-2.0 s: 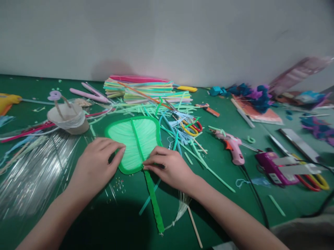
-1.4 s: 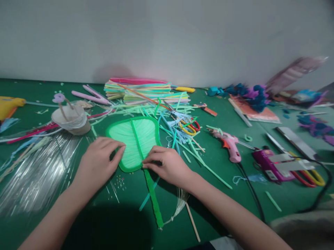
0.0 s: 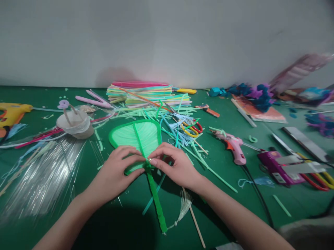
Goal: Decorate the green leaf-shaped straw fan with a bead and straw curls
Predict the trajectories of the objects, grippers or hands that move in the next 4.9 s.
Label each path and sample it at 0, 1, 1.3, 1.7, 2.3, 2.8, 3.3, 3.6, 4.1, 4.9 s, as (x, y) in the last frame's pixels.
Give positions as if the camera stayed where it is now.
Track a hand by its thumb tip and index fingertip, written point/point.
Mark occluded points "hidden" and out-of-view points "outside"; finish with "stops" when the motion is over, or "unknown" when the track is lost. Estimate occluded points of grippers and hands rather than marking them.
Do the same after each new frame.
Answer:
small pearl bead: (149, 160) (152, 163) (150, 164) (149, 163) (150, 165) (149, 166) (150, 174) (152, 184) (153, 180) (151, 165)
left hand: (143, 169)/(146, 161) (147, 166)/(150, 157) (144, 165)/(151, 162) (145, 165)/(149, 164) (149, 168)/(152, 168) (148, 167)/(153, 164) (152, 177)/(153, 173) (157, 186)/(155, 182) (153, 178)/(155, 173) (147, 169)/(151, 166)
right hand: (150, 161)/(149, 161) (156, 159)/(152, 169) (152, 162)/(149, 168) (156, 166)/(149, 164) (154, 165)/(152, 165) (183, 150)/(182, 156) (180, 163)/(178, 172) (159, 170)/(160, 185) (154, 184)/(154, 178) (154, 165)/(152, 162)

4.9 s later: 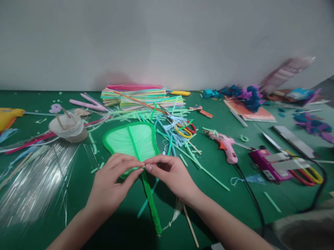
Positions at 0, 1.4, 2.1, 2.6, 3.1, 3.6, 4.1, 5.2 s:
green leaf-shaped straw fan: (134, 149) (134, 149) (134, 149) (132, 145) (134, 147) (155, 136) (165, 137) (144, 146)
small pearl bead: (144, 167) (140, 166) (140, 166) (140, 166) (140, 166) (140, 166) (140, 166) (151, 166)
long teal straw: (157, 181) (170, 178) (178, 187) (175, 164) (181, 178) stops
left hand: (140, 170)/(144, 167) (126, 159)/(126, 155) (134, 177)/(136, 163) (121, 162)/(121, 159) (103, 146)/(104, 145) (110, 149)/(110, 148) (143, 159)/(144, 160) (147, 168)/(150, 167)
right hand: (146, 166)/(144, 163) (176, 162)/(169, 152) (175, 173)/(173, 171) (160, 184)/(162, 185) (148, 187)/(151, 191) (172, 183)/(187, 201) (182, 184)/(198, 202) (153, 192)/(156, 195)

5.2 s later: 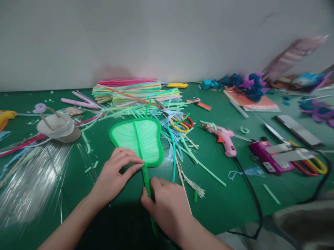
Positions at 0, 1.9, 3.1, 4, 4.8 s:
left hand: (140, 166)/(143, 164) (142, 168)/(145, 164) (101, 144)/(106, 139) (103, 143)/(107, 140) (100, 138)/(101, 125)
right hand: (148, 189)/(151, 192) (214, 137)/(229, 140) (145, 166)/(143, 166) (145, 169)/(142, 162) (164, 151)/(158, 146)

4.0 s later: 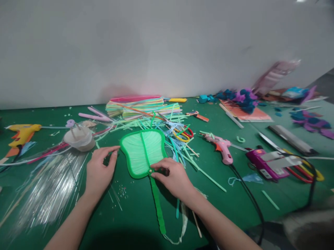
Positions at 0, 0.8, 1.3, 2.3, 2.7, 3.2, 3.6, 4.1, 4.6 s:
left hand: (117, 151)/(120, 148) (113, 146)/(114, 135) (118, 139)/(122, 138) (148, 171)/(151, 169) (149, 173)/(154, 169) (130, 156)/(133, 152) (117, 152)/(121, 145) (153, 173)/(154, 172) (116, 148)/(116, 145)
right hand: (152, 174)/(150, 168) (170, 157)/(165, 153) (167, 159)/(162, 155) (161, 161)/(159, 159) (165, 158)/(163, 157) (172, 154)/(172, 156) (168, 160)/(167, 157) (159, 169)/(157, 166) (152, 174)/(150, 172)

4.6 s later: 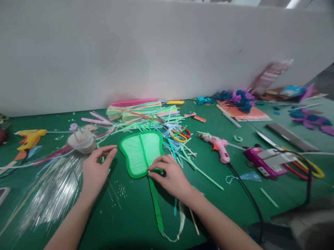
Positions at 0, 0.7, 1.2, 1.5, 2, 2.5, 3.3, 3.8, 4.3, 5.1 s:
small pearl bead: (148, 172) (149, 171) (149, 171) (149, 171) (149, 171) (148, 171) (148, 168) (147, 170) (143, 166) (140, 161)
pink hot glue gun: (219, 146) (219, 146) (219, 146) (219, 146) (219, 146) (219, 146) (219, 146) (219, 146) (218, 142) (188, 142)
left hand: (116, 150)/(115, 147) (113, 149)/(112, 145) (115, 150)/(115, 147) (118, 151)/(119, 149) (121, 153)/(122, 151) (124, 156)/(124, 154) (136, 163)/(137, 161) (147, 171)/(148, 170) (144, 166)/(143, 165) (141, 162)/(140, 159)
right hand: (150, 174)/(148, 172) (181, 149)/(175, 147) (178, 149)/(174, 147) (177, 149)/(173, 148) (174, 151)/(169, 151) (151, 172)/(150, 168) (150, 171)/(147, 169) (148, 172)/(145, 172) (214, 146)/(226, 148) (182, 150)/(193, 152)

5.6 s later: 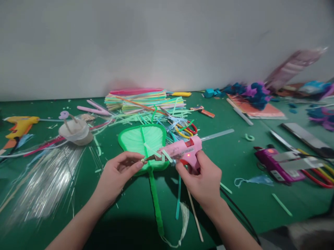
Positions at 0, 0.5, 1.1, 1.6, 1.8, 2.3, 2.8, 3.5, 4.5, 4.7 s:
small pearl bead: (144, 160) (142, 161) (142, 161) (142, 162) (142, 162) (143, 162) (142, 163) (143, 169) (143, 164) (146, 165)
pink hot glue gun: (186, 151) (185, 152) (184, 153) (184, 153) (184, 153) (192, 152) (205, 142) (227, 148) stops
left hand: (143, 163)/(142, 157) (142, 163)/(141, 159) (143, 164)/(141, 160) (143, 163)/(141, 160) (143, 164)/(140, 161) (144, 164)/(141, 162) (144, 165)/(140, 162) (144, 170)/(143, 167) (145, 168)/(141, 164) (146, 168)/(143, 165)
right hand: (180, 160)/(192, 169) (181, 161)/(190, 170) (181, 161)/(189, 169) (181, 161)/(189, 169) (181, 161)/(189, 169) (186, 158)/(194, 168) (197, 148)/(209, 157) (147, 182)/(150, 153) (158, 161)/(154, 157) (160, 160)/(156, 156)

